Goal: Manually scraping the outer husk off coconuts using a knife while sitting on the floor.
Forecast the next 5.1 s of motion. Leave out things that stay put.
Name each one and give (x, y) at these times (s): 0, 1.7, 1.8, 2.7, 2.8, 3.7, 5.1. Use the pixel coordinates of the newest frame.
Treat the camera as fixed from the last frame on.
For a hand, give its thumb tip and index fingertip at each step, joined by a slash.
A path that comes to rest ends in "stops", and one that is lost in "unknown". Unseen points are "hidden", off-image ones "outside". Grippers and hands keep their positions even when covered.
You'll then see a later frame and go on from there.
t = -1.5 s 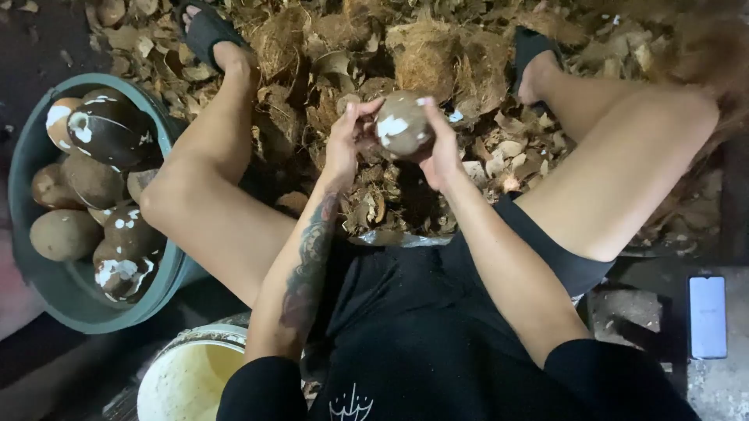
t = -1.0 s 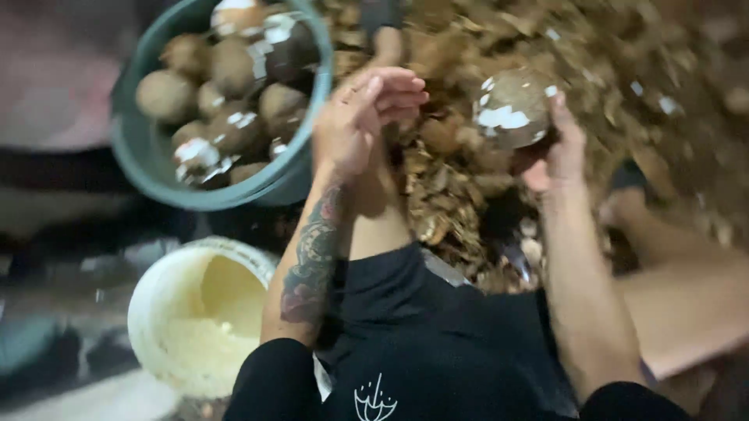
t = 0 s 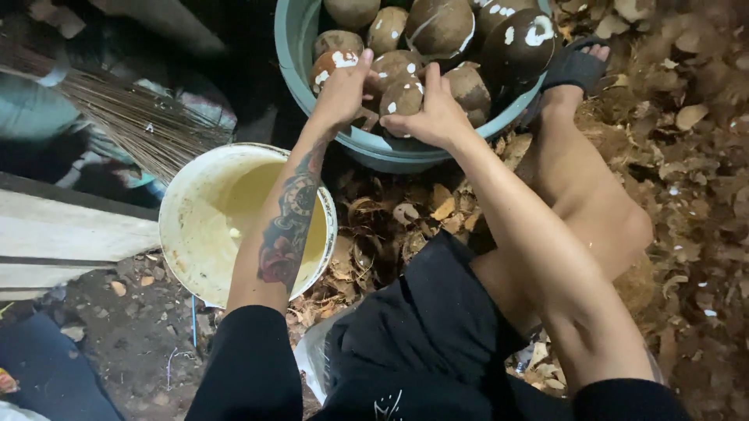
shelled brown coconut with white spots: (404, 103) (439, 116) stops
fibrous tan coconut: hidden (516, 162) (519, 158) (671, 277) (680, 302) (698, 300) (662, 314)
left hand: (365, 54)/(377, 83) (558, 112)/(542, 115) (561, 111)/(545, 114) (646, 271)/(607, 229) (669, 308)/(642, 258) (647, 329)/(706, 274) (638, 341)/(696, 290)
right hand: (388, 121)/(429, 68) (722, 407)/(719, 390) (722, 402)/(717, 387) (743, 326)/(710, 303) (739, 322)/(698, 291) (711, 311)/outside (687, 303)/(692, 309)

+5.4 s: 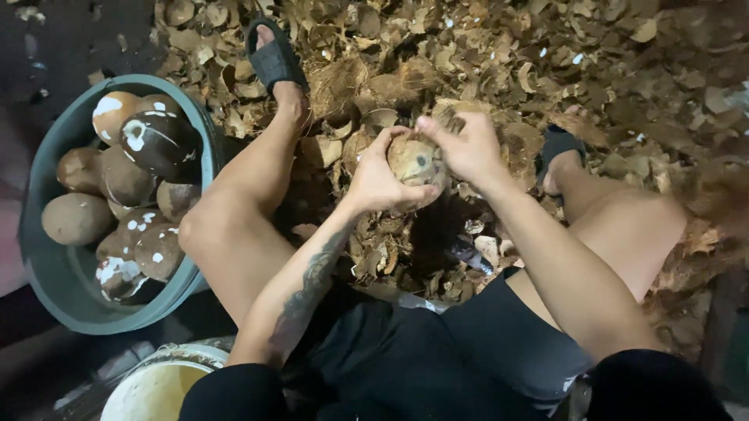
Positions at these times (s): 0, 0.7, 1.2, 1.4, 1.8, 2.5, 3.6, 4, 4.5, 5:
fibrous tan coconut: (417, 167) (404, 175) (403, 172) (405, 163) (413, 168) (378, 156) (400, 176) (402, 182) (376, 156) (372, 156)
tuft of coconut husk fibers: (446, 120) (448, 163) (476, 110) (484, 96) (484, 85) (444, 123) (458, 103) (446, 130) (425, 148) (426, 121)
left hand: (432, 191)/(409, 132) (420, 192)/(403, 138) (415, 185)/(400, 128) (396, 168)/(393, 125) (418, 171)/(403, 118) (358, 153)/(350, 109) (424, 191)/(401, 136) (428, 196)/(402, 142) (358, 122)/(362, 135) (356, 121)/(355, 136)
right hand: (418, 121)/(435, 145) (418, 178)/(414, 138) (450, 120)/(463, 122) (460, 104)/(491, 106) (459, 82)/(464, 88) (462, 141)/(450, 117) (454, 128)/(454, 119) (415, 150)/(420, 148) (394, 162)/(401, 141) (421, 133)/(418, 133)

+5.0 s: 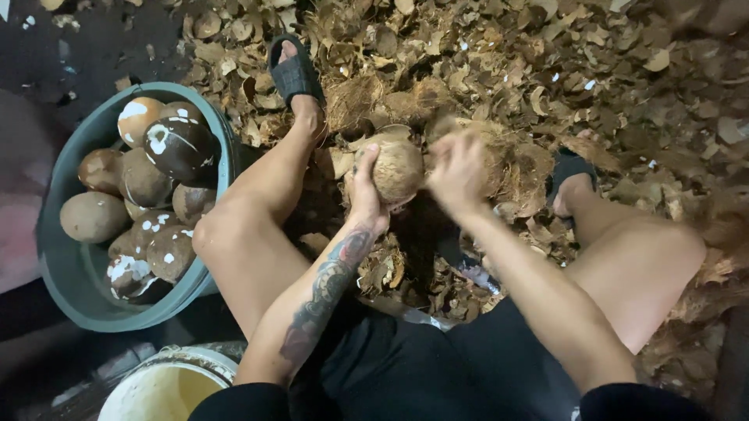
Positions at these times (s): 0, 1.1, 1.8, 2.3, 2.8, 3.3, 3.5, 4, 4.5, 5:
fibrous tan coconut: (390, 170) (395, 171) (418, 184) (417, 203) (420, 187) (407, 181) (401, 185) (415, 192) (412, 196) (409, 191)
curved knife: (460, 264) (460, 264) hidden hidden (457, 235) (468, 234) (486, 250) (561, 327) (604, 385) (605, 374)
tuft of coconut husk fibers: (445, 138) (731, 215) hidden hidden hidden hidden hidden hidden hidden hidden
left hand: (377, 135)/(374, 149) (379, 161)/(392, 147) (400, 194)/(409, 141) (383, 171)/(416, 175) (379, 169)/(411, 163) (358, 167)/(388, 157) (372, 170)/(386, 162) (386, 174)/(402, 169) (393, 175)/(399, 169) (387, 173)/(402, 172)
right hand: (439, 150)/(436, 149) (737, 223)/outside (478, 192)/(463, 181) (462, 211)/(452, 185) (486, 281)/(494, 271) (474, 288)/(480, 269) (464, 289)/(471, 288) (470, 328)/(471, 330) (469, 344)/(471, 344) (480, 352)/(484, 359)

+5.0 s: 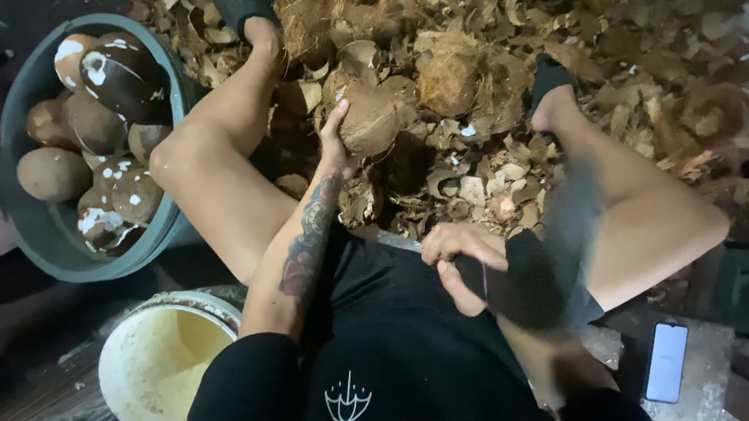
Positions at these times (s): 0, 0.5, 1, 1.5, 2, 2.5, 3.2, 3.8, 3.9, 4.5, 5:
fibrous tan coconut: (369, 122) (374, 119) (373, 131) (372, 120) (377, 137) (376, 135) (378, 138) (388, 142) (391, 136) (387, 132) (373, 136)
curved knife: (556, 269) (479, 177) (427, 190) (441, 187) (415, 182) (414, 173) (414, 184) (421, 182) (419, 177) (461, 202) (483, 252)
left hand: (340, 101)/(360, 103) (346, 102)/(361, 100) (353, 109)/(354, 100) (334, 101)/(362, 92) (357, 109)/(371, 105) (360, 115)/(367, 101) (361, 109)/(368, 106) (382, 114)/(380, 107) (380, 112)/(381, 107) (359, 105)/(376, 108) (350, 107)/(370, 109)
right hand: (433, 259)/(438, 266) (428, 244)/(435, 256) (413, 241)/(417, 255) (434, 233)/(435, 241) (419, 231)/(426, 243) (429, 217)/(429, 223) (420, 228)/(428, 242) (425, 228)/(432, 235) (420, 238)/(427, 242) (445, 229)/(445, 234) (443, 239)/(441, 243)

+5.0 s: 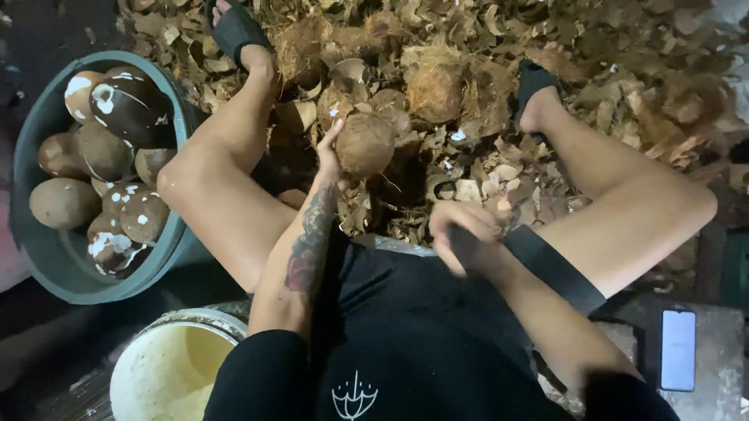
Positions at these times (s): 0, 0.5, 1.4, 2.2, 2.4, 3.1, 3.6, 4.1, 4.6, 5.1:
curved knife: (474, 243) (559, 212) (418, 197) (436, 209) (492, 157) (523, 196) (426, 184) (423, 200) (404, 184) (627, 274)
left hand: (339, 118)/(360, 119) (338, 119)/(357, 122) (341, 118)/(364, 116) (336, 117)/(369, 118) (354, 126)/(370, 128) (351, 123)/(366, 128) (324, 114)/(357, 113) (339, 125)/(340, 106) (360, 135)/(349, 103) (347, 134)/(340, 104)
right hand: (435, 234)/(433, 238) (449, 261)/(458, 266) (424, 238)/(428, 241) (434, 239)/(437, 246) (451, 247)/(451, 251) (443, 244)/(451, 246) (426, 234)/(432, 242) (419, 239)/(423, 244) (416, 230)/(419, 235) (444, 278)/(450, 284)

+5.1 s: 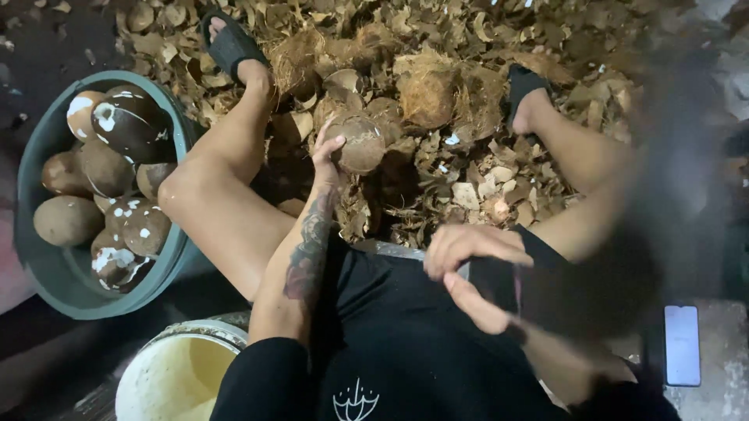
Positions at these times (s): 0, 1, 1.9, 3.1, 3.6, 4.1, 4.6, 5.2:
curved knife: (614, 263) (403, 191) (417, 169) (426, 186) (431, 203) (402, 193) (510, 278) (571, 296)
left hand: (342, 140)/(334, 112) (337, 130)/(349, 130) (330, 125)/(352, 127) (336, 127)/(359, 130) (326, 123)/(349, 123) (328, 127)/(352, 128) (334, 127)/(351, 130) (343, 125)/(359, 130)
right hand: (437, 275)/(444, 281) (415, 248)/(421, 257) (424, 237)/(428, 240) (430, 236)/(438, 244) (428, 241)/(431, 246) (421, 233)/(428, 237) (429, 230)/(432, 236) (440, 239)/(438, 247)

